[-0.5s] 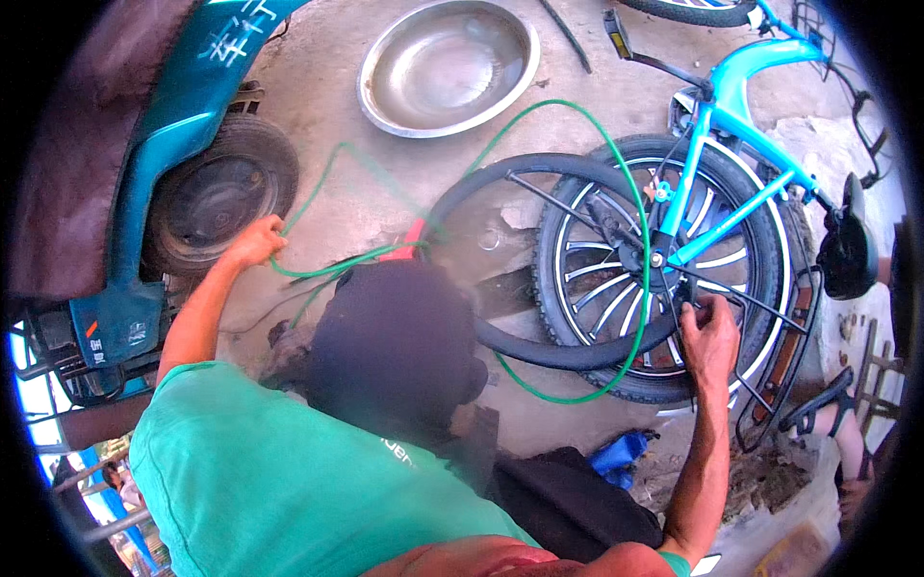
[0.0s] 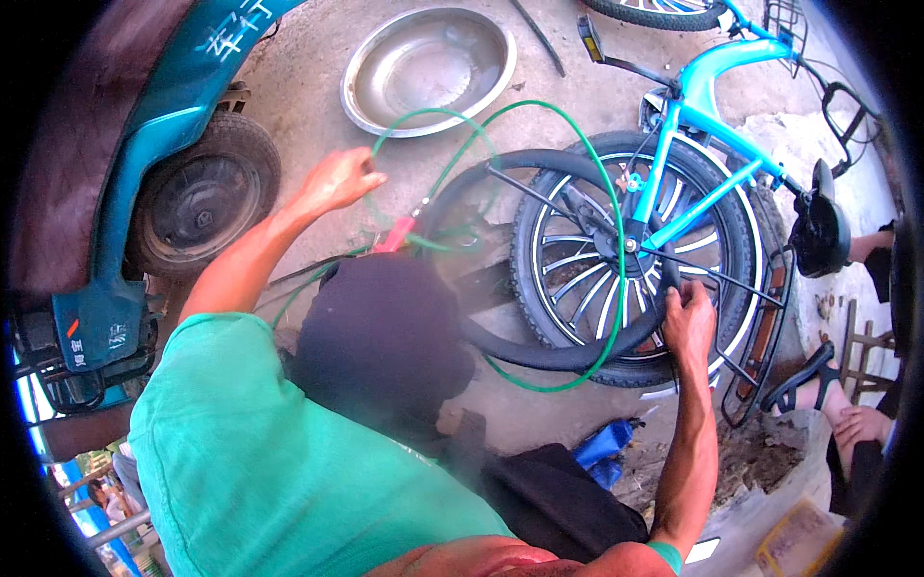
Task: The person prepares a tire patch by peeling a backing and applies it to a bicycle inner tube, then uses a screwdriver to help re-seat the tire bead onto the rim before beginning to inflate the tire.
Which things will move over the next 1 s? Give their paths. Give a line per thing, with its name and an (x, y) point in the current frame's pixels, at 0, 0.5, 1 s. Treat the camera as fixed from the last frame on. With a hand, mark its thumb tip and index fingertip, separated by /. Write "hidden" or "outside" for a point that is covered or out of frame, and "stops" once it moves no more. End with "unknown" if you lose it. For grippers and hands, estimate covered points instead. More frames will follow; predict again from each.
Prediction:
green air hose: (527, 102) (596, 242) (505, 236)
black bicycle inner tube: (541, 260) (553, 275) (553, 269)
left hand: (377, 180)/(363, 168) (609, 216)/(627, 174) (499, 224)/(504, 215)
right hand: (672, 290)/(680, 294) (673, 310)/(680, 312) (671, 309)/(678, 309)

